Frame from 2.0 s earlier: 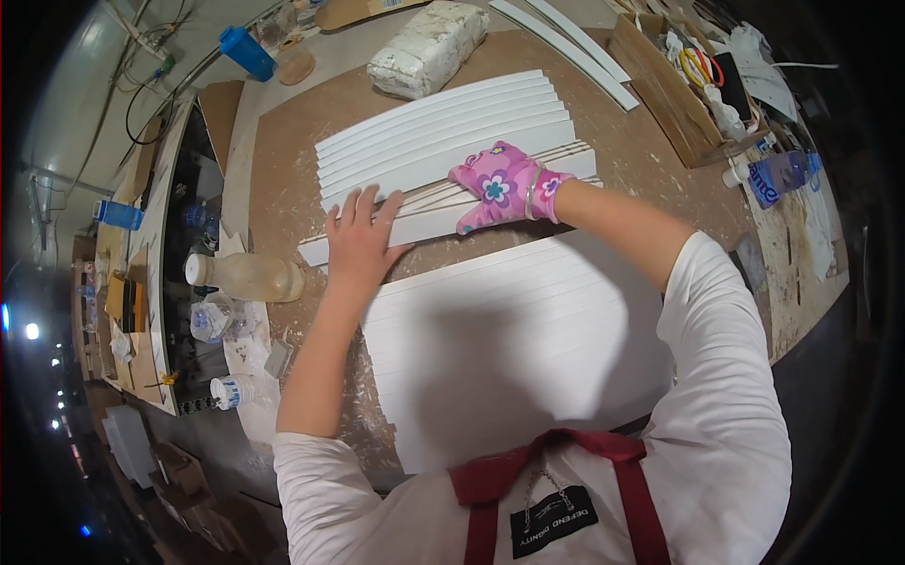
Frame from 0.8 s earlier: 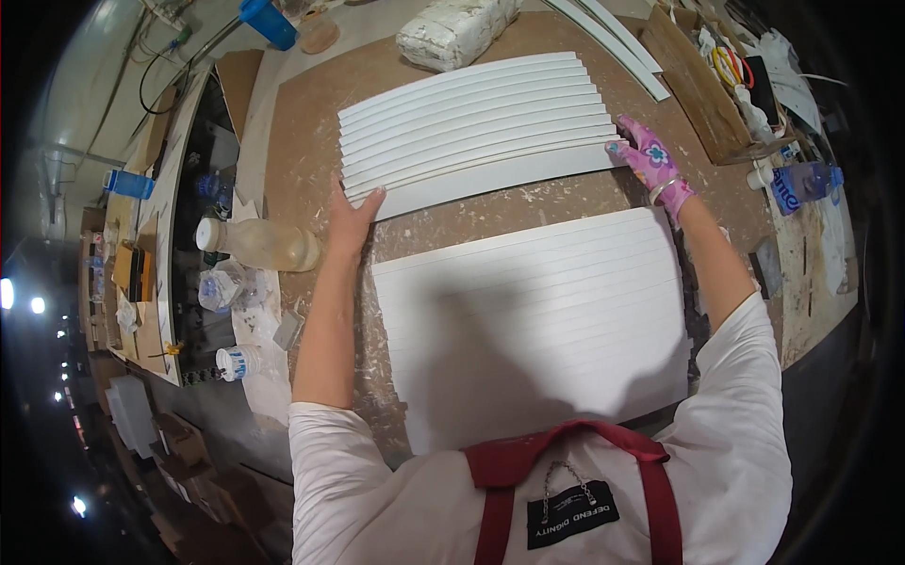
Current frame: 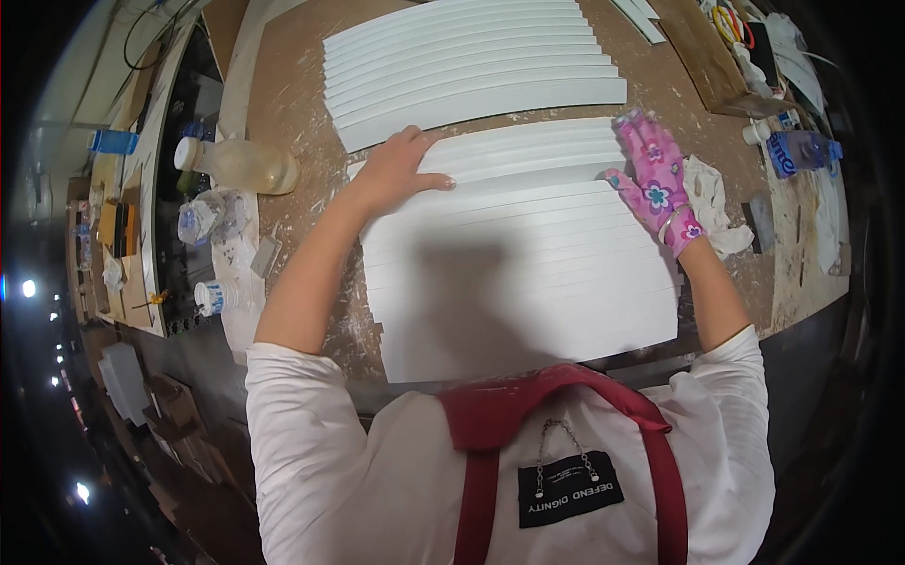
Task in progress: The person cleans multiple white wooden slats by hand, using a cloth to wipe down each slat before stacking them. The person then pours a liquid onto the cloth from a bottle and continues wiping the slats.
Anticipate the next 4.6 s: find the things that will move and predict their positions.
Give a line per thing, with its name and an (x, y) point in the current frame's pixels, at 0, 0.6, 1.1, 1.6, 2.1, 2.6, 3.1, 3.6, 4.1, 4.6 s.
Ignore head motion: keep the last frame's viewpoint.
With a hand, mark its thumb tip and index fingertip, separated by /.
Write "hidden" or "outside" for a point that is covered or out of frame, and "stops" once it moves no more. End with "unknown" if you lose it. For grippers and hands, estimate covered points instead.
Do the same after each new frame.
bundle of white wooden slats: (502, 153) (477, 148) (478, 158) (488, 145) (483, 140) (485, 141) (489, 146) (489, 146) hidden hidden
bundle of white wooden slats: hidden hidden hidden hidden hidden hidden (513, 210) (505, 199) (500, 196) (512, 157)
left hand: (448, 187)/(438, 140) (423, 170)/(453, 131) (376, 213)/(332, 164) (387, 195)/(341, 151) (365, 172)/(325, 150) (374, 169)/(329, 147) (431, 191)/(405, 140) (474, 222)/(462, 176) (482, 238)/(470, 171) (504, 195)/(483, 159)
right hand: (613, 169)/(633, 120) (525, 121)/(534, 122) (505, 175)/(496, 121) (627, 137)/(644, 93) (624, 142)/(628, 117) (623, 120)/(647, 88) (634, 149)/(652, 113) (563, 289)/(557, 239) (573, 268)/(559, 225) (570, 140)/(550, 125)

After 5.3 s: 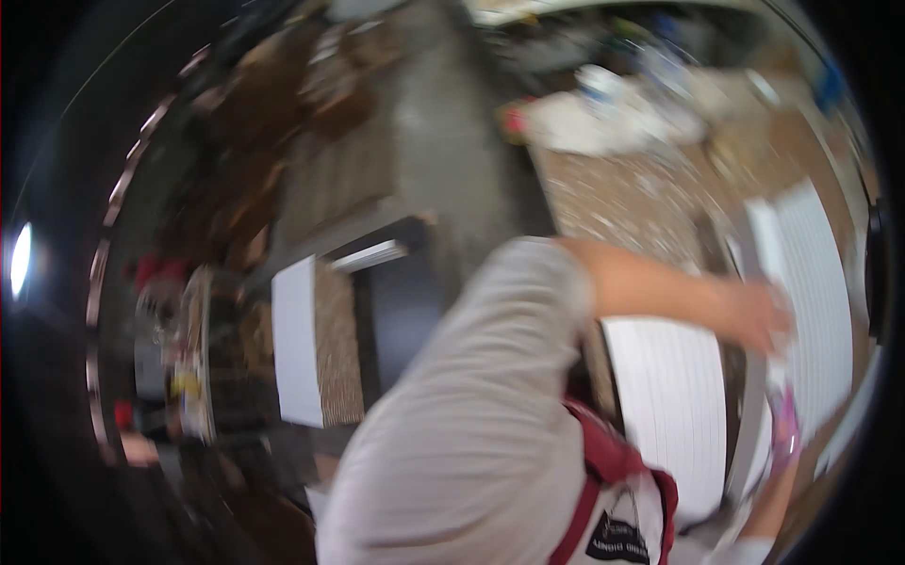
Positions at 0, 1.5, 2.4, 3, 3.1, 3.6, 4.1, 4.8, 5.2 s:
bundle of white wooden slats: (771, 360) (730, 371) (734, 363) (734, 363) (734, 363) (734, 363) hidden hidden hidden
bundle of white wooden slats: hidden (685, 391) (694, 406) (720, 381) (725, 374) (721, 390) (750, 432) stops
bundle of white wooden slats: hidden hidden hidden (640, 407) (640, 407) (640, 407) (640, 407) (667, 416) (692, 408)
left hand: (756, 345)/(775, 351) (694, 250)/(707, 218) (667, 354)/(692, 338) (685, 325)/(722, 342) (672, 311)/(718, 316) (654, 276)/(673, 241) (655, 338)/(700, 304) (635, 365)/(685, 354) (662, 356)/(699, 373)
right hand: (766, 391)/(779, 366) (753, 471)/(758, 477) (685, 496)/(706, 512) (716, 417)/(712, 416) (709, 412)/(723, 407) (712, 482)/(744, 493) (704, 512)/(730, 524) (647, 502)/(689, 514) (705, 471)/(719, 446)

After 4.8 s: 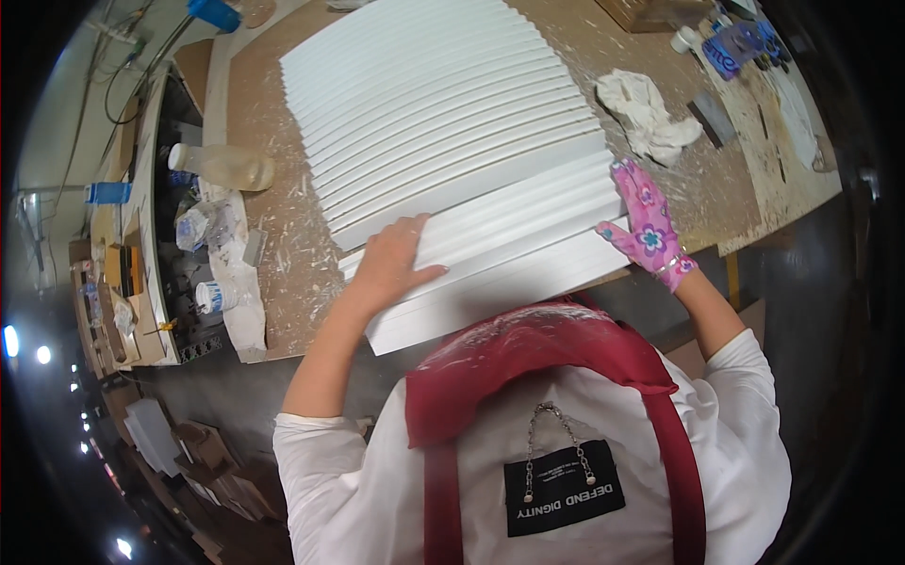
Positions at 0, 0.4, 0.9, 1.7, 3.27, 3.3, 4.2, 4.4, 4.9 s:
bundle of white wooden slats: (495, 226) (465, 220) (449, 222) (444, 255) (444, 255) (444, 255) hidden hidden hidden
left hand: (438, 272)/(427, 215) (418, 254)/(429, 214) (362, 281)/(311, 247) (352, 301)/(332, 288) (357, 308)/(339, 283) (350, 303)/(337, 278) (405, 216)/(377, 175) (374, 153)/(345, 122) (357, 117)/(333, 95)
right hand: (601, 225)/(618, 167) (551, 176)/(530, 155) (505, 238)/(479, 178) (628, 156)/(637, 122) (650, 190)/(649, 170) (648, 179)/(647, 161) (493, 214)/(478, 164) (475, 145)/(465, 98) (467, 114)/(462, 73)

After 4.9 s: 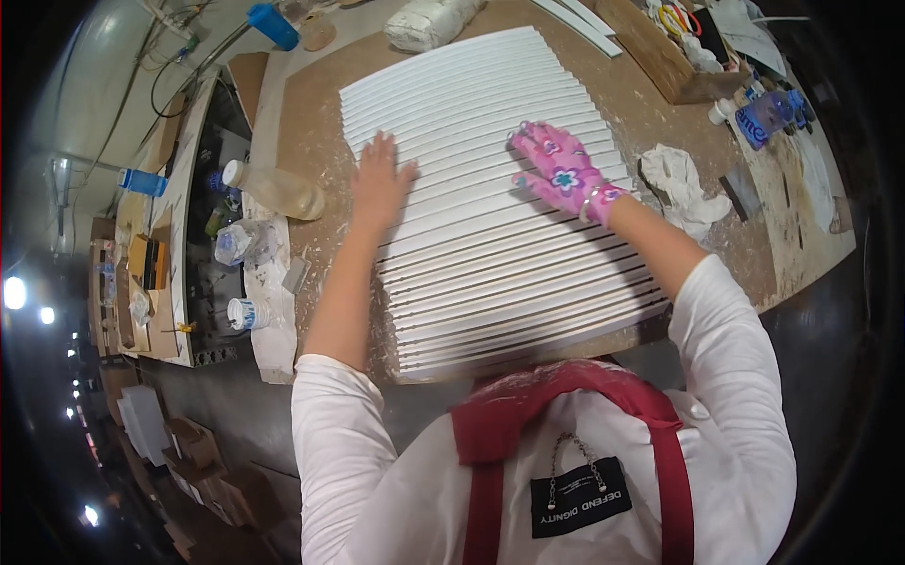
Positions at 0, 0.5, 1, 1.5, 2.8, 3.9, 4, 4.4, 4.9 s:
white cloth: (680, 188) (680, 188) (680, 188) (680, 188) (596, 233) (451, 287) (446, 286) (570, 192) (559, 176)
left hand: (413, 169)/(389, 142) (472, 333)/(477, 270) (458, 367)/(465, 315) (440, 359)/(443, 305) (442, 359)/(431, 298) (425, 223)/(410, 187) (423, 199)/(404, 163) (424, 105)/(404, 78) (427, 101)/(410, 80)
right hand: (518, 180)/(516, 138) (621, 304)/(630, 261) (567, 342)/(557, 302) (571, 340)/(557, 293) (597, 257)/(588, 235) (457, 324)/(430, 295) (477, 313)/(445, 290) (552, 171)/(548, 124) (481, 112)/(480, 78)

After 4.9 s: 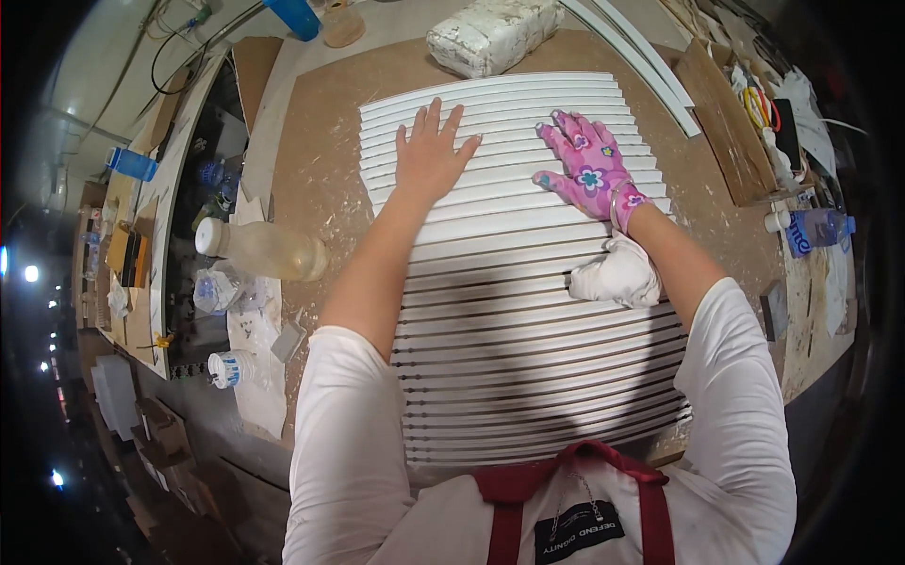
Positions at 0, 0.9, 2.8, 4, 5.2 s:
white cloth: (617, 275) (617, 275) (688, 368) (560, 374) (528, 345)
left hand: (476, 140)/(457, 106) (458, 272)/(433, 213) (487, 439)/(484, 393) (564, 407)/(571, 380) (467, 367)/(466, 342)
right hand: (543, 174)/(549, 127) (600, 305)/(599, 228) (685, 378)/(682, 361) (577, 439)/(587, 377) (561, 353)/(553, 321)

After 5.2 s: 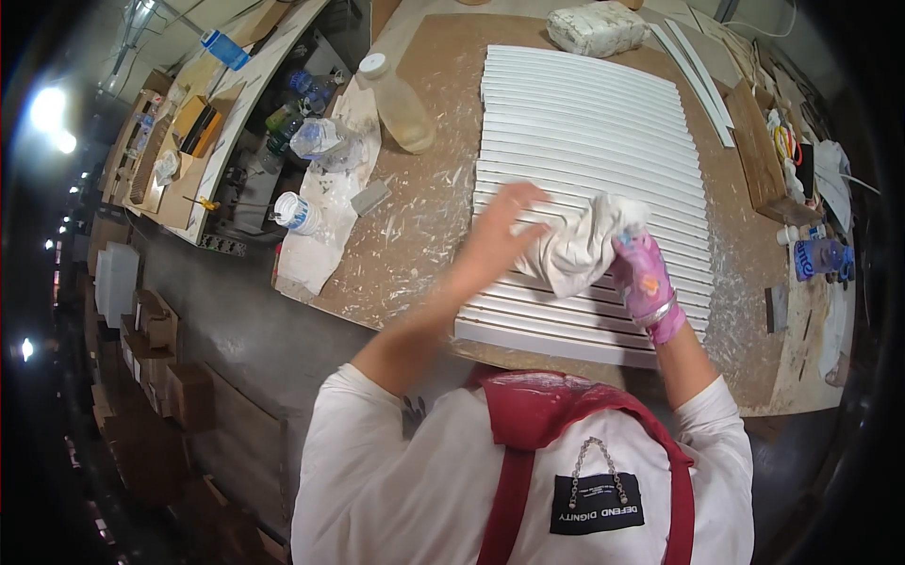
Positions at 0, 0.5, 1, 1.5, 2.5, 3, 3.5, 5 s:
white cloth: (580, 244) (455, 136) (513, 134) (629, 178) (584, 168) (582, 149) (577, 205) (584, 228)
plastic bottle of yellowish liquid: (399, 107) (399, 107) (399, 107) (399, 107) (401, 105) (499, 148) (526, 213) (494, 213)
left hand: (541, 228)/(546, 205) (386, 90)/(399, 83) outside (368, 141)/(368, 128) (398, 118)/(381, 107) (474, 171)/(474, 118) (477, 226)/(516, 183) (456, 209)/(505, 179)
right hand: (614, 230)/(608, 213) (589, 168)/(551, 150) (571, 136)/(532, 125) (665, 217)/(662, 203) (624, 179)/(609, 164) (615, 146)/(599, 128) (608, 213)/(579, 206) (613, 218)/(586, 209)

